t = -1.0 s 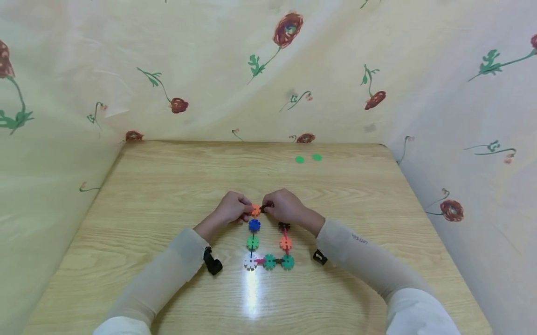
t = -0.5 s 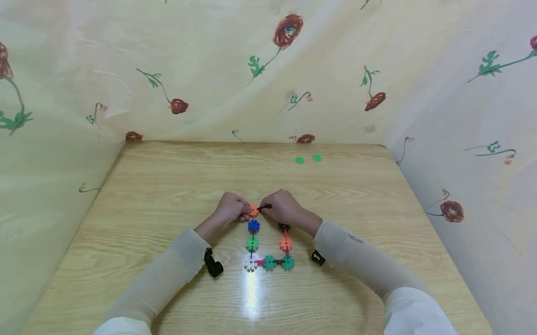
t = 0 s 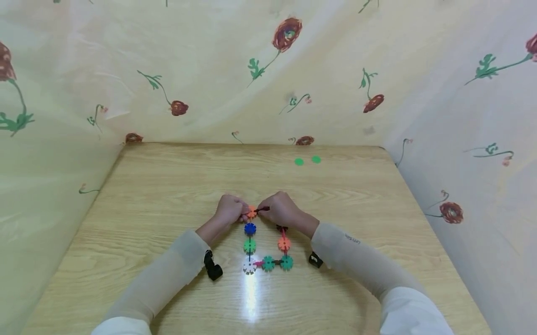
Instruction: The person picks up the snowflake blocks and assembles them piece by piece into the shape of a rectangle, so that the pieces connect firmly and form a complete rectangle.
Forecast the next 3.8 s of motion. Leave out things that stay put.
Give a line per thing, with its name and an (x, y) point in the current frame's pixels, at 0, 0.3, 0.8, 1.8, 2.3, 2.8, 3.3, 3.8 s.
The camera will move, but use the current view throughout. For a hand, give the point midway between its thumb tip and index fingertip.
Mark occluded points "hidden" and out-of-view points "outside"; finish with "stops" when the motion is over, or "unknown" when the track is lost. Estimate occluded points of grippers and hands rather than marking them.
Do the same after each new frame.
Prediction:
green snowflake block: (299, 162) (299, 162) (297, 166) (268, 207) (266, 207) (264, 207) (264, 208) (266, 213)
right hand: (266, 212) (272, 198) (305, 166) (275, 206) (274, 205) (272, 205) (273, 201) (294, 201)

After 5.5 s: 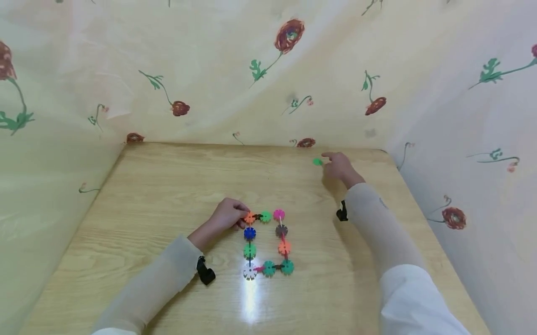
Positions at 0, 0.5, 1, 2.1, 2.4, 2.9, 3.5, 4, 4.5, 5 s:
green snowflake block: (317, 161) (315, 167) (266, 208) stops

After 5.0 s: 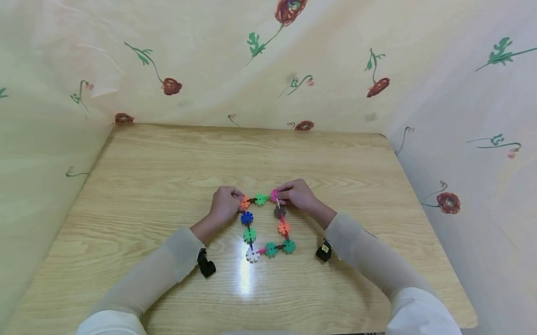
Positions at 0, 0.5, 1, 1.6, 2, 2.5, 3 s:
multicolored snowflake block frame: (266, 225) (267, 225) (264, 229) (265, 220) (265, 214) (265, 213) (265, 204)
dark brown snowflake block: (253, 200) (253, 200) (244, 206) (238, 217) (239, 221) (240, 220) (241, 210)
green snowflake block: (260, 199) (260, 199) (252, 204) (241, 211) (240, 213) (240, 212) (242, 203)
green snowflake block: (267, 197) (268, 197) (259, 199) (243, 203) (239, 205) (239, 204) (241, 196)
left hand: (252, 198) (252, 199) (244, 208) (241, 225) (241, 216) (246, 206) (249, 199)
right hand: (284, 193) (292, 196) (302, 236) (300, 208) (305, 195) (298, 200) (299, 195)

